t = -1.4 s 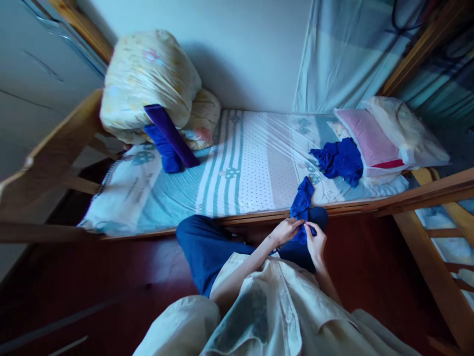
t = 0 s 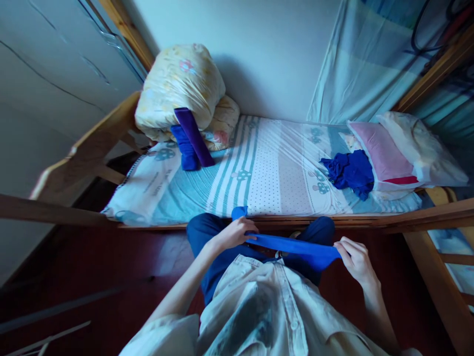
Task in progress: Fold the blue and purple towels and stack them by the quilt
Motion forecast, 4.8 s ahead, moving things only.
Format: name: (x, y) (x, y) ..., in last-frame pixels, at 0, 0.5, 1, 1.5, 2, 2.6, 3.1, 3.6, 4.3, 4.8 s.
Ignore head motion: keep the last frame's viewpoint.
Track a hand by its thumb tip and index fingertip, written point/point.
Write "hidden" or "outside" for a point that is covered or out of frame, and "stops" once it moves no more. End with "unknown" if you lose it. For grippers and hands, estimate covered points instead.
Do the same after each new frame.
blue towel: (289, 246) (299, 234) (271, 222) (258, 224) (249, 209) (253, 237) (251, 225) (260, 204) (265, 179) (264, 191)
left hand: (253, 234)/(256, 234) (239, 210)/(245, 209) (177, 208)/(186, 207) (152, 203)/(161, 205) (130, 218)/(143, 210) (137, 225)/(152, 223) unknown
right hand: (335, 243)/(330, 249) (349, 241)/(349, 243) (359, 239)/(360, 242) (356, 215)/(358, 218) (351, 214)/(347, 215) (346, 246)/(351, 251) (357, 226)/(357, 225) (332, 184)/(335, 185) (322, 194)/(318, 193) (319, 210)/(316, 210)

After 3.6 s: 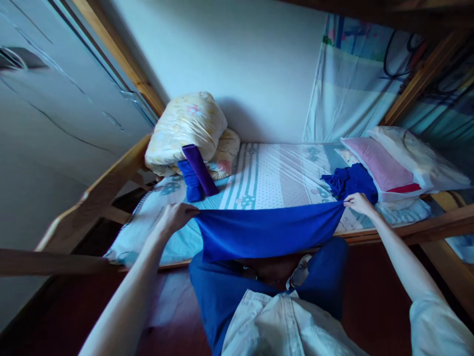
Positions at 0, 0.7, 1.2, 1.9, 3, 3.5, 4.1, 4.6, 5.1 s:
blue towel: (268, 230) (270, 202) (270, 213) (265, 206) stops
left hand: (196, 208)/(197, 211) (210, 228)/(218, 224) (212, 242)/(214, 247) (250, 227)/(248, 220) (248, 231)/(246, 221) (248, 231)/(245, 222) (260, 221)/(264, 214) (230, 223)/(229, 214) (248, 212)/(249, 205)
right hand: (337, 201)/(340, 202) (328, 211)/(323, 210) (327, 228)/(324, 229) (262, 225)/(261, 215) (291, 212)/(295, 204) (270, 222)/(272, 212) stops

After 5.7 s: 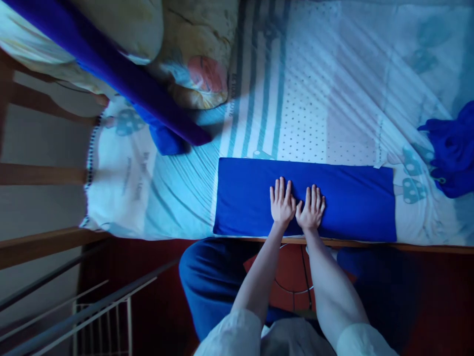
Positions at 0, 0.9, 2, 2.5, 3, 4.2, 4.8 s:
blue towel: (304, 198) (304, 198) (304, 198) (304, 198) (315, 208) (381, 324) hidden
left hand: (295, 196)/(290, 180) (292, 196)/(290, 180) (292, 195)/(289, 180) (291, 196)/(290, 180) (312, 171)/(316, 163) (291, 189)/(287, 179) unknown
right hand: (302, 201)/(307, 186) (350, 185)/(353, 171) (294, 237)/(292, 243) (301, 225)/(300, 232) (298, 232)/(298, 236) unknown

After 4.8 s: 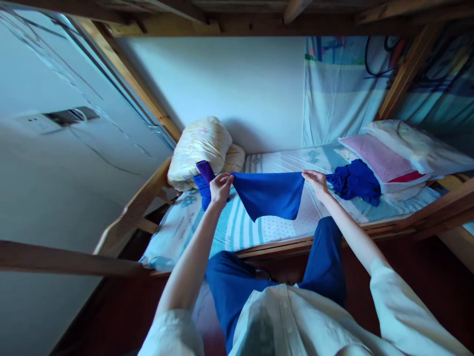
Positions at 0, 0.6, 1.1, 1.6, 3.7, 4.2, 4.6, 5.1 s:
blue towel: (270, 194) (270, 214) (273, 211) (269, 189) (275, 218) stops
left hand: (235, 174)/(229, 175) (237, 211)/(234, 209) (244, 192)/(241, 192) (244, 201)/(244, 200) (260, 236)/(258, 238) (256, 219)/(257, 220) (254, 209)/(254, 209) (255, 205)/(255, 206)
right hand: (299, 173)/(301, 170) (307, 202)/(310, 198) (298, 184)/(300, 182) (297, 192)/(295, 192) (296, 228)/(294, 226) (292, 215)/(291, 213) (288, 204)/(287, 202) (287, 200)/(287, 198)

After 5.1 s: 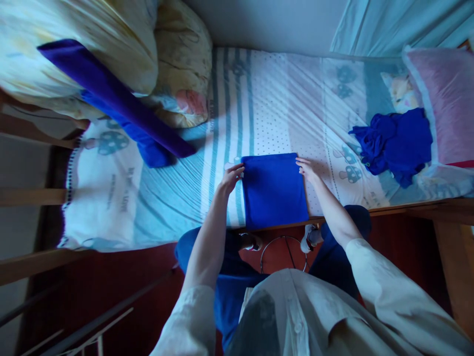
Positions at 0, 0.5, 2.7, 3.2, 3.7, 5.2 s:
left hand: (246, 167)/(244, 164) (249, 164)/(242, 156) (253, 225)/(251, 223) unknown
right hand: (294, 162)/(293, 158) (294, 157)/(293, 151) (306, 211)/(307, 211) (307, 212)/(308, 212) (307, 216)/(303, 212) (305, 201)/(305, 200)

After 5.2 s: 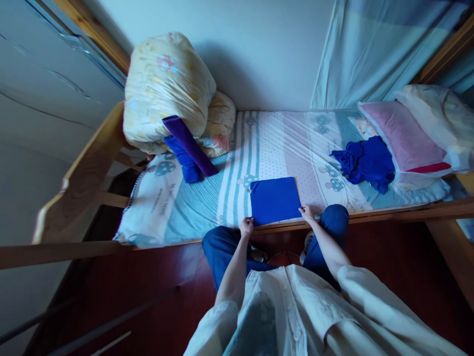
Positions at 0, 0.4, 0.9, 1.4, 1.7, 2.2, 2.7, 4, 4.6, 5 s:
right hand: (299, 208)/(299, 208) (298, 209)/(299, 209) (297, 208)/(298, 208) (296, 208)/(299, 208) (301, 208)/(302, 208) (297, 218)/(291, 209) (295, 214)/(291, 208) (298, 209)/(297, 208) stops

